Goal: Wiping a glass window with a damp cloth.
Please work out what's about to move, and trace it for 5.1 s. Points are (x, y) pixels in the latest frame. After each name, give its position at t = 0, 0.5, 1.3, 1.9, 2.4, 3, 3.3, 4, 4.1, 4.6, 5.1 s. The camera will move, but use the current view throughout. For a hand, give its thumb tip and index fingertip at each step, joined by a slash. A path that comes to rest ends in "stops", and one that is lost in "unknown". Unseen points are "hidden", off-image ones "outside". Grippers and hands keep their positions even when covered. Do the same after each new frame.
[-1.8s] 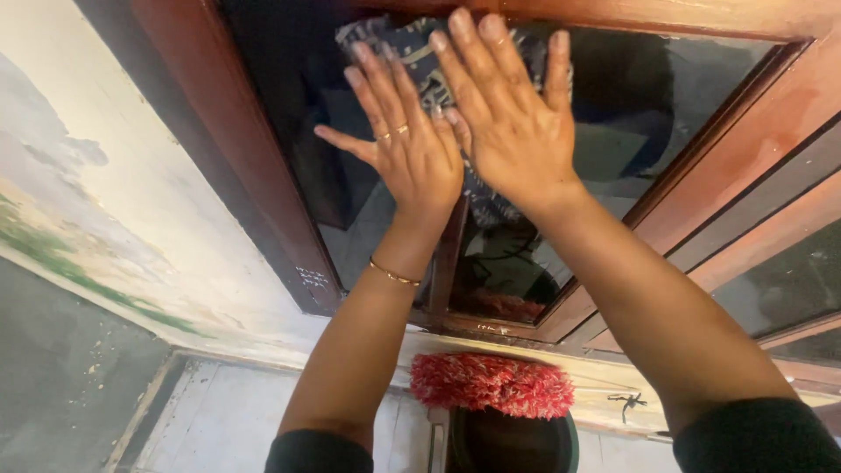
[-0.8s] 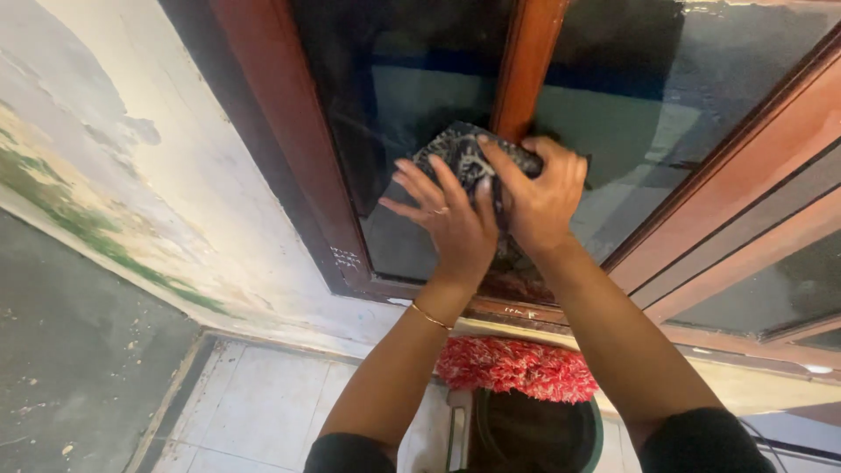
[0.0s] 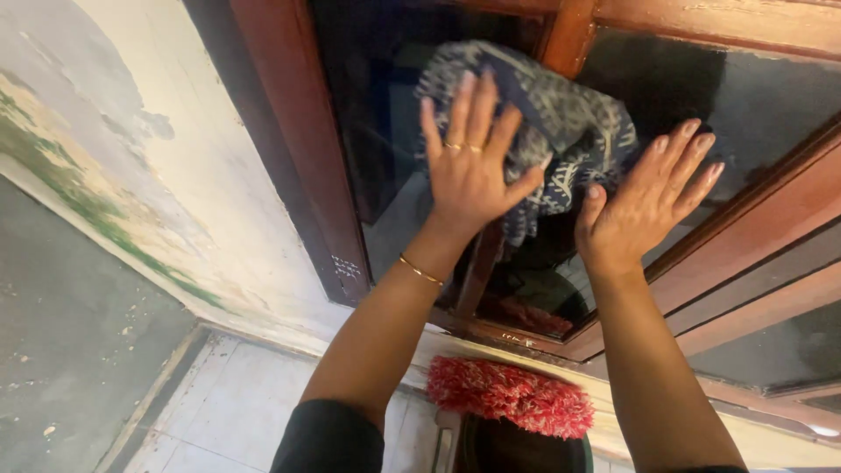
dark blue patterned cloth: (528, 121) (439, 89) (482, 108) (494, 264) (545, 122) (512, 195) (585, 63) (656, 76) (670, 72) (447, 62) (615, 80)
left hand: (542, 160)/(526, 114) (443, 97)/(418, 64) (486, 124)/(465, 108) (508, 282)/(501, 263) (563, 135)/(565, 108) (526, 214)/(518, 204) (604, 76)/(611, 14) (676, 100)/(713, 19) (678, 81)/(748, 16) (448, 47)/outside (658, 99)/(666, 23)
right hand: (600, 182)/(663, 131) (592, 197)/(653, 129) (586, 192)/(648, 127) (588, 198)/(649, 139) (596, 199)/(647, 143) (590, 199)/(637, 142) (585, 199)/(636, 144) (579, 192)/(631, 149) (580, 192)/(633, 151) (576, 198)/(630, 146) (575, 178)/(615, 165)

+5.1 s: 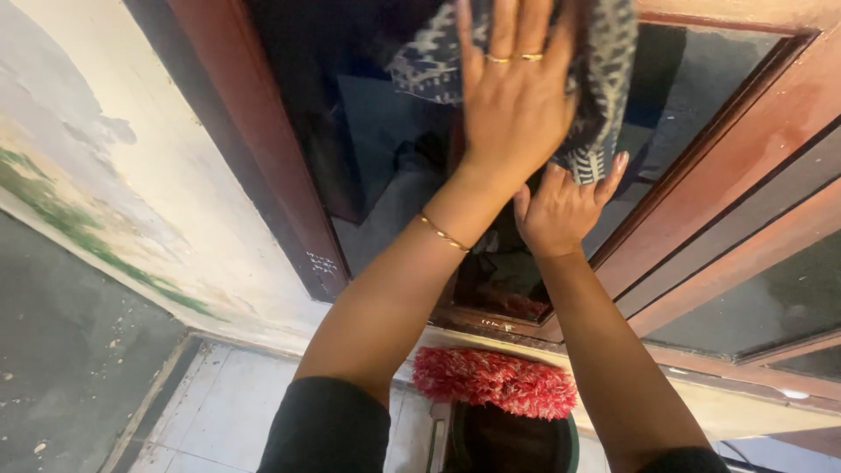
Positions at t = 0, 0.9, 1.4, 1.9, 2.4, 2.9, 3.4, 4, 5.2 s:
dark blue patterned cloth: (532, 55) (368, 67) (567, 39) (585, 110) (549, 182) (575, 176) (606, 141) (510, 124) (513, 33)
left hand: (577, 72)/outside (436, 67)/(343, 16) (602, 71)/(614, 4) (581, 177)/(588, 117) (430, 177)/(442, 170) (483, 184)/(446, 130) (478, 173)/(448, 135) (473, 175)/(451, 142) (478, 126)/(438, 80)
right hand: (514, 158)/(557, 143) (511, 180)/(563, 131) (522, 187)/(557, 167) (563, 137)/(595, 56) (514, 189)/(507, 153) (553, 177)/(570, 138) (590, 147)/(636, 92) (512, 133)/(494, 87) (508, 28)/outside

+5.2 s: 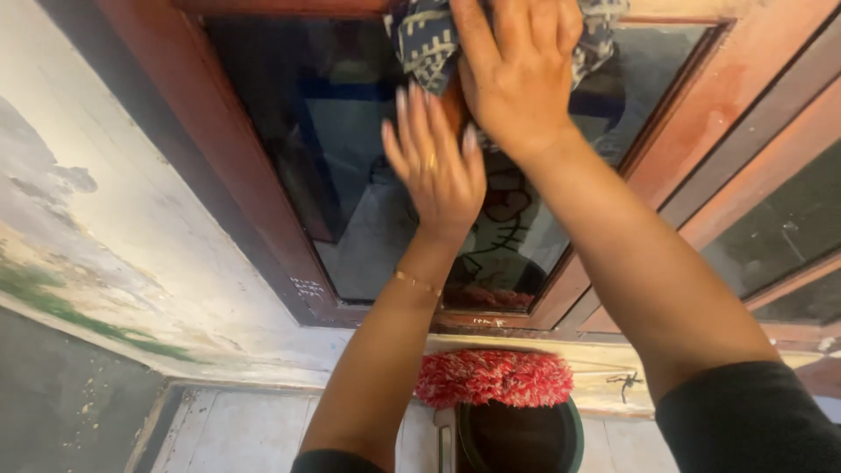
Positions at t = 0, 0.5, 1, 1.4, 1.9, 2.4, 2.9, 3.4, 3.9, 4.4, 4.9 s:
dark blue patterned cloth: (499, 39) (488, 33) (526, 21) (553, 35) (540, 37) (521, 23) (525, 18) (526, 32) (530, 45) (529, 46) (521, 51)
left hand: (471, 132)/(427, 92) (461, 97)/(432, 60) (457, 87)/(426, 46) (459, 88)/(424, 45) (458, 94)/(446, 56) (458, 96)/(437, 66) (458, 96)/(436, 68) (453, 98)/(437, 81) (453, 101)/(428, 60) (451, 98)/(424, 58) (444, 103)/(426, 73)
right hand: (493, 35)/outside (469, 57)/outside (485, 41)/outside (533, 40)/outside (508, 49)/(471, 8) (484, 54)/(436, 7) (488, 46)/outside (492, 46)/outside (505, 70)/(475, 16) (497, 57)/outside (490, 41)/outside

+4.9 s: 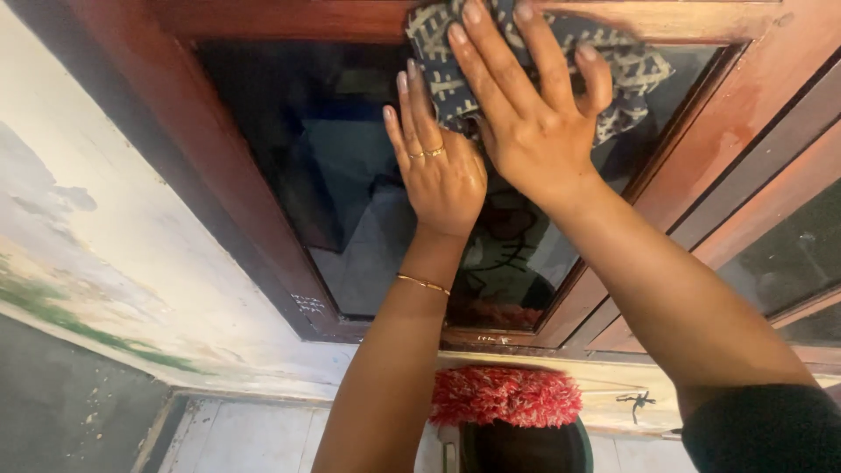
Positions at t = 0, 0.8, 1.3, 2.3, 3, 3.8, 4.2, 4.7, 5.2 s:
dark blue patterned cloth: (536, 72) (541, 53) (554, 43) (547, 40) (499, 46) (611, 72) (638, 70) (588, 75) (508, 80)
left hand: (456, 122)/(438, 93) (462, 120)/(431, 82) (463, 121)/(442, 99) (461, 123)/(441, 100) (465, 127)/(447, 109) (460, 130)/(428, 83) (463, 128)/(425, 84) (461, 136)/(431, 86) (459, 138)/(449, 149)
right hand: (504, 62)/(470, 17) (508, 72)/(474, 3) (506, 64)/outside (498, 65)/outside (448, 63)/outside (545, 101)/(528, 33) (579, 89)/(573, 2) (557, 83)/(531, 23) (456, 78)/(419, 28)

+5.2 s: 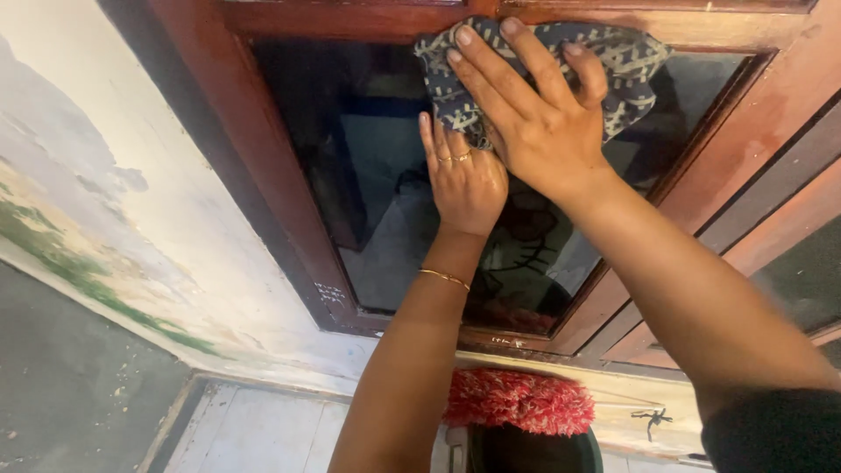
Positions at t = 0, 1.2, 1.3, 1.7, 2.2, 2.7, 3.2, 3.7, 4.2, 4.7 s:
dark blue patterned cloth: (539, 81) (537, 76) (543, 75) (566, 97) (671, 93) (684, 99) (687, 95) (693, 111) (681, 113) (602, 143)
left hand: (487, 138)/(477, 148) (487, 135)/(472, 110) (490, 137)/(474, 120) (488, 137)/(466, 97) (486, 132)/(456, 95) stops
right hand: (490, 78)/(462, 31) (509, 85)/(481, 34) (501, 80)/(470, 43) (523, 94)/(498, 50) (624, 98)/(657, 23) (658, 108)/(701, 29) (680, 102)/(740, 7) (688, 112)/(750, 18) (658, 117)/(713, 33) (583, 149)/(614, 93)

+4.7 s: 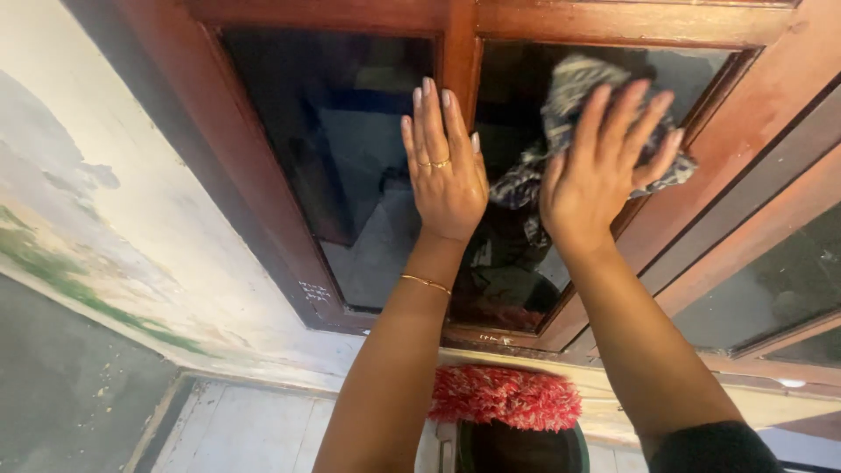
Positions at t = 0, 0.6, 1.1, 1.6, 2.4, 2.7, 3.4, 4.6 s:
dark blue patterned cloth: (594, 142) (525, 98) (552, 131) (545, 176) (559, 156) (583, 190) (573, 106) (653, 116)
left hand: (474, 134)/(445, 93) (454, 138)/(437, 102) (461, 138)/(441, 93) (462, 137)/(442, 94) (467, 150)/(454, 104) (464, 229)/(450, 191) (621, 166)/(541, 87) (657, 155)/(673, 98)
right hand: (575, 148)/(607, 91) (509, 104)/(479, 60) (528, 149)/(512, 98) (520, 187)/(500, 151) (522, 161)/(529, 111) (560, 194)/(556, 152) (681, 104)/(696, 55) (706, 158)/(790, 85)

